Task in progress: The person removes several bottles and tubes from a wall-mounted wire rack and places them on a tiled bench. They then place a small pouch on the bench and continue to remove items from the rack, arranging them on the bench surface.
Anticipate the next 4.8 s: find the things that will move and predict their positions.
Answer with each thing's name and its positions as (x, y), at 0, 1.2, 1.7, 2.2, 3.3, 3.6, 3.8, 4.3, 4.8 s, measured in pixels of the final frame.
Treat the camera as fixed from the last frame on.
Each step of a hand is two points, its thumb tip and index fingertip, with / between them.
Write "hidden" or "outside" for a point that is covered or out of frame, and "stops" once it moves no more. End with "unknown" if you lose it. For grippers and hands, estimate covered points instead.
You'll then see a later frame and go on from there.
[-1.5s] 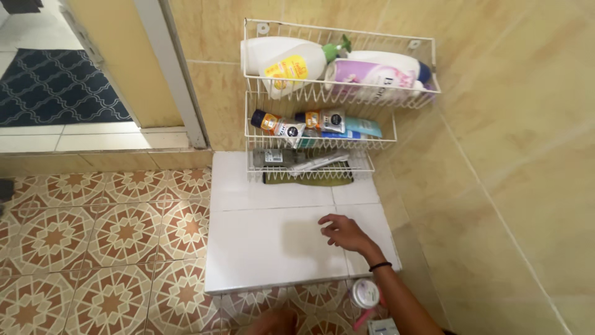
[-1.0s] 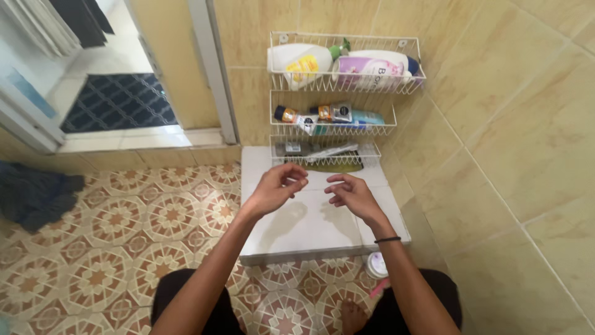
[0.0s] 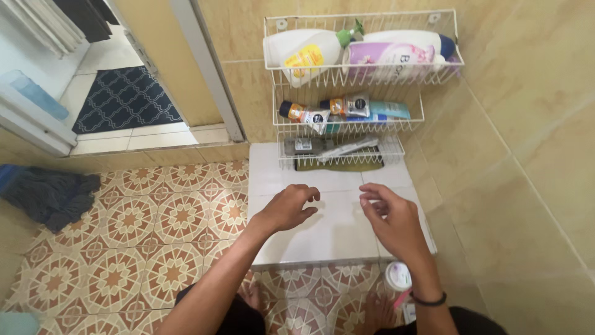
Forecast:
white shampoo bottle with blue cap: (290, 39) (310, 39) (318, 36) outside (362, 196) (359, 196) (359, 196) (361, 189) (344, 202)
left hand: (315, 211)/(316, 200) (283, 48)/(291, 35) (291, 40)/(294, 31) (306, 15)/outside (353, 241)/(348, 183) (351, 242)/(342, 185) (347, 241)/(344, 184) (349, 228)/(340, 173) (339, 218)/(332, 198)
right hand: (363, 201)/(364, 189) (375, 187)/(375, 173) (375, 188)/(374, 172) (379, 188)/(378, 175) (369, 219)/(375, 178) (344, 217)/(355, 190) (340, 219)/(350, 190) (344, 205)/(354, 193) (340, 216)/(348, 196)

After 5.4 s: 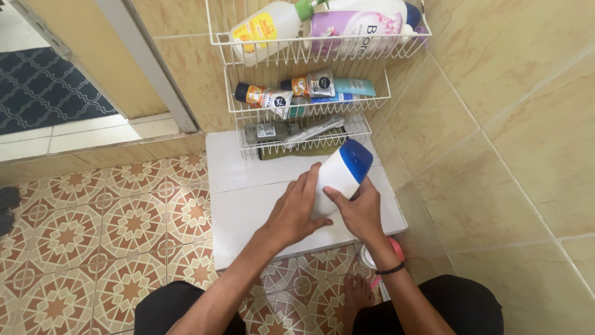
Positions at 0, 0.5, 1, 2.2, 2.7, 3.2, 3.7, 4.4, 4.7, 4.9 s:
white shampoo bottle with blue cap: (339, 179) (330, 178) (357, 181) (375, 196) (385, 194) (377, 166) (372, 141) (346, 140) stops
left hand: (329, 226)/(315, 165) (316, 212)/(326, 171) (299, 226)/(303, 197) (296, 246)/(298, 227) (286, 245)/(288, 211) (287, 261)/(288, 210) (285, 255)/(289, 209) stops
right hand: (327, 189)/(338, 174) (318, 204)/(343, 168) (333, 192)/(363, 170) (344, 207)/(383, 207) (355, 205)/(388, 204) (351, 185)/(375, 180) (350, 163)/(373, 157) (326, 165)/(350, 155) stops

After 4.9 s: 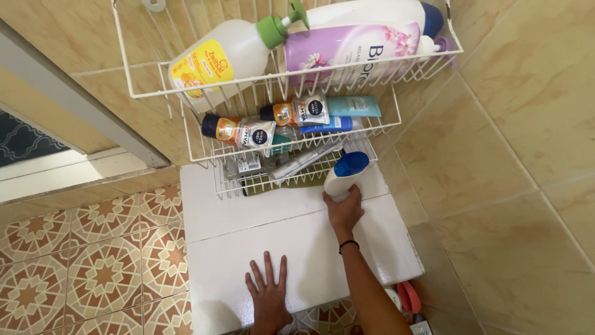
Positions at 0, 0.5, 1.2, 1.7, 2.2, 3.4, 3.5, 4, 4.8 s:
left hand: (279, 311)/(282, 257) (281, 310)/(282, 256) (292, 327)/(280, 261) (299, 310)/(279, 266) (273, 280)/(279, 260) (283, 281)/(280, 261) (280, 280)/(281, 261) (281, 282)/(284, 260) (294, 287)/(286, 265)
right hand: (325, 195)/(351, 186) (323, 201)/(354, 188) (359, 232)/(362, 227) (456, 84)/(458, 64) (451, 63)/(453, 55) (454, 39)/(486, 6) (437, 23)/outside (408, 38)/(398, 9) (397, 26)/outside

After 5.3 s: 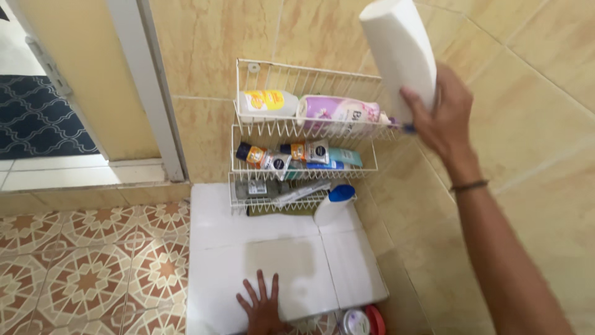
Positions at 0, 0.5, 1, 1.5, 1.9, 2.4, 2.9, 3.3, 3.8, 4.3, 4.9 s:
white shampoo bottle with blue cap: (404, 61) (332, 288) (347, 293) (361, 268) (346, 268) (334, 301) (338, 314) (336, 316) (336, 268) (324, 259) (316, 221)
left hand: (284, 319)/(275, 279) (296, 292)/(281, 245) (339, 320)/(338, 268) (358, 280)/(352, 240) (358, 265)/(360, 235) (336, 272)/(337, 257) (336, 268)/(331, 267) (337, 268)/(327, 269) (340, 281)/(344, 257) (327, 264)/(331, 248) (320, 222)/(321, 203)
right hand: (406, 91)/(421, 68) (331, 292)/(339, 279) (361, 301)/(351, 271) (366, 266)/(381, 236) (346, 265)/(360, 237) (333, 283)/(340, 240) (332, 286)/(331, 248) (331, 288)/(331, 248) (337, 281)/(344, 235) (350, 282)/(353, 247) (379, 289)/(381, 258)

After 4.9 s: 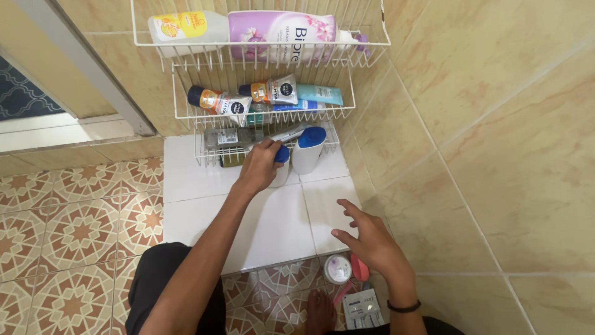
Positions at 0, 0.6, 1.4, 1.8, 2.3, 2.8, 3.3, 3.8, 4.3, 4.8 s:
white shampoo bottle with blue cap: (277, 166) (280, 158) (283, 154) (283, 154) (285, 153) (277, 155) stops
left hand: (280, 166)/(281, 145) (283, 155)/(285, 133) (282, 156)/(285, 125) (281, 150)/(286, 125) (285, 155)/(287, 126) (302, 186)/(300, 156) (303, 254)/(307, 207) (219, 218)/(215, 182) (221, 207)/(216, 177) (255, 220)/(251, 198)
right hand: (333, 234)/(340, 201) (350, 237)/(358, 205) (354, 240)/(362, 209) (351, 241)/(358, 210) (341, 227)/(345, 202) (327, 176)/(309, 175) (300, 204)/(255, 187) (357, 137)/(354, 129) (371, 26)/(371, 17) (346, 24)/(359, 32)

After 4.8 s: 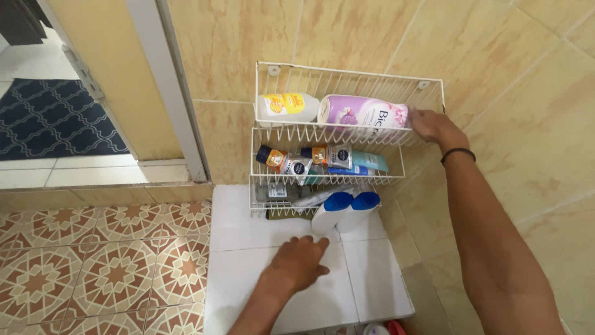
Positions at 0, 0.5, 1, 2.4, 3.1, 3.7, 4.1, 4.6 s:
purple Biore pump bottle: (368, 115) (377, 109) (431, 157) (385, 218) stops
left hand: (326, 272)/(320, 249) (327, 267)/(322, 245) (317, 256)/(314, 235) (333, 283)/(335, 263) (332, 283)/(331, 265) (329, 282)/(328, 264) stops
right hand: (408, 109)/(415, 114) (444, 81)/(442, 82) (534, 151)/(530, 143) (401, 208)/(406, 193) (402, 202)/(405, 189) (399, 199)/(401, 186) (398, 201)/(409, 189) (394, 199)/(408, 189)

